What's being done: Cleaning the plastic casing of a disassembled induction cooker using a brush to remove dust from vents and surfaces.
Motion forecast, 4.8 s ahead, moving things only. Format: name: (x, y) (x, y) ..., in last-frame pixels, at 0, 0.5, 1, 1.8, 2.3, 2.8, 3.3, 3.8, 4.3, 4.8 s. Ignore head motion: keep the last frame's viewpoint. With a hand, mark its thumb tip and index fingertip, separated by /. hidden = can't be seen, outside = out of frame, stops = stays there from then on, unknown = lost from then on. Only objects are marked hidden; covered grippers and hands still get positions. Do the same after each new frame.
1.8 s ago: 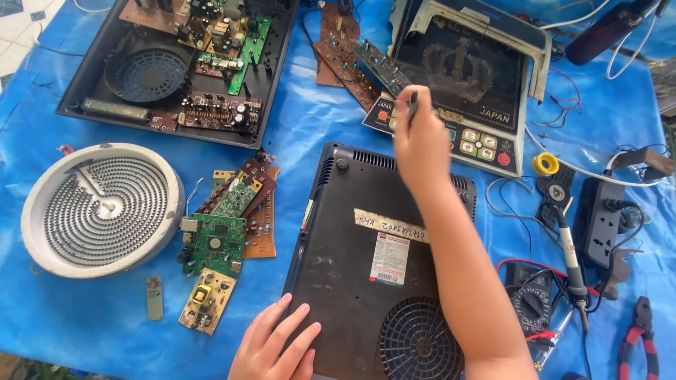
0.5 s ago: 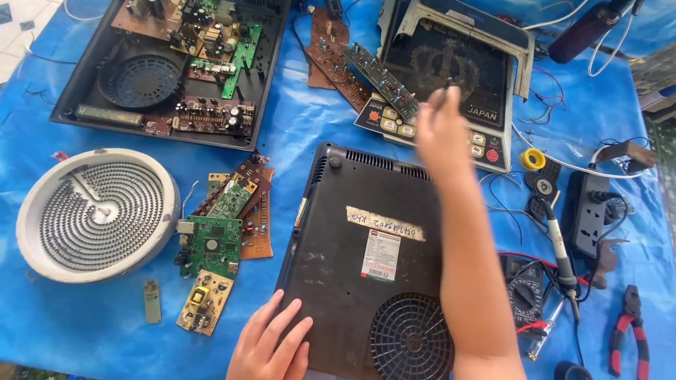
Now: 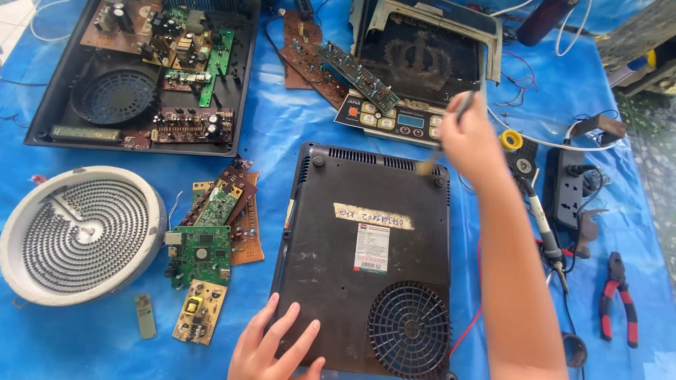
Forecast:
black-handled paintbrush: (446, 132) (468, 132) (485, 145) (497, 197) (506, 282) (518, 356) (490, 373) outside outside outside
left hand: (322, 357)/(320, 327) (330, 368)/(325, 329) (316, 352)/(316, 318) stops
right hand: (442, 114)/(441, 112) (463, 120)/(464, 109) (481, 134)/(469, 136) (498, 178)/(479, 185) (507, 294)/(485, 295) outside outside outside outside outside

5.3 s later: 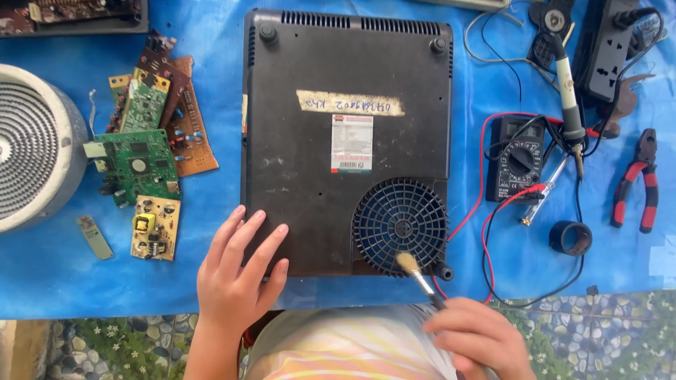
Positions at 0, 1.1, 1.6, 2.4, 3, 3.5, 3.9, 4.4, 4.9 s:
black-handled paintbrush: (440, 306) (442, 326) (447, 323) (483, 279) (450, 274) (451, 280) (455, 265) (447, 258) (428, 296)
left hand: (282, 257)/(286, 232) (282, 256)/(286, 231) (282, 257)/(286, 231) (281, 256)/(286, 232) (282, 255)/(285, 231) (281, 255)/(285, 230) (285, 271)/(287, 243) (329, 225)/(387, 228) (295, 216)/(369, 219)
right hand: (456, 370)/(436, 355) (436, 369)/(433, 368) (443, 359)/(447, 370) (461, 261)/(467, 298) (421, 268)/(442, 298) (426, 280)/(446, 301) (506, 244)/(472, 284) (491, 251)/(453, 270) (492, 308)/(463, 322)

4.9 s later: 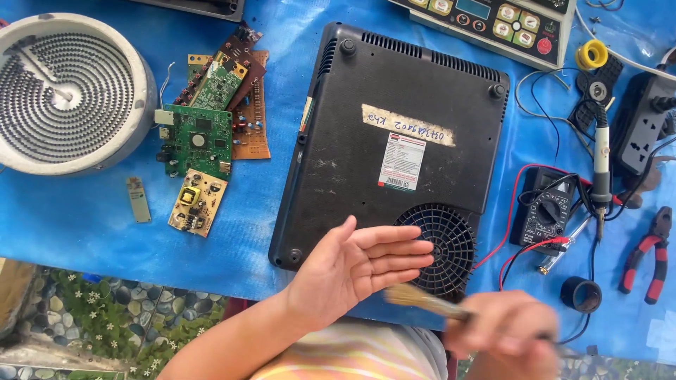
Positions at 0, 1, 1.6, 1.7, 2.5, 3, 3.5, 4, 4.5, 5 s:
black-handled paintbrush: (470, 317) (397, 329) (371, 332) (391, 319) (400, 295) (423, 313) (497, 323) (516, 278) (473, 224) (478, 177)
left hand: (353, 217)/(418, 234) (290, 166)/(343, 120) (230, 161)/(266, 109) (227, 163)/(262, 112) (228, 171)/(275, 110) (238, 172)/(285, 112) (323, 209)/(321, 189) (358, 234)/(362, 201) (365, 232)/(367, 201) (364, 234)/(367, 201)
right hand: (537, 339)/(503, 347) (420, 379)/(410, 373) outside/(378, 378) outside/(380, 373) (390, 321)/(381, 317) (492, 321)/(452, 316) (528, 303)/(465, 325) (527, 285)/(485, 301) (476, 217)/(453, 246) (463, 174)/(451, 161)

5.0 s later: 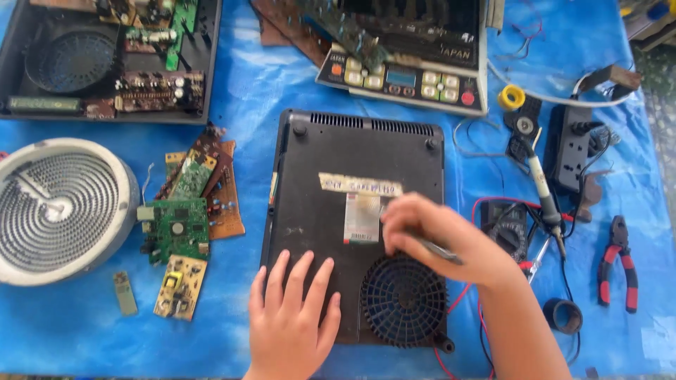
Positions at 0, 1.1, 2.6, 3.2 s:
black-handled paintbrush: (414, 234) (455, 162) outside (460, 356)
left hand: (334, 298)/(332, 266) (379, 244)/(362, 248) (300, 344)/(306, 302) (290, 350)/(258, 286)
right hand: (402, 233)/(389, 224) (450, 154)/(435, 152) outside/(516, 364) (446, 345)/(436, 328)

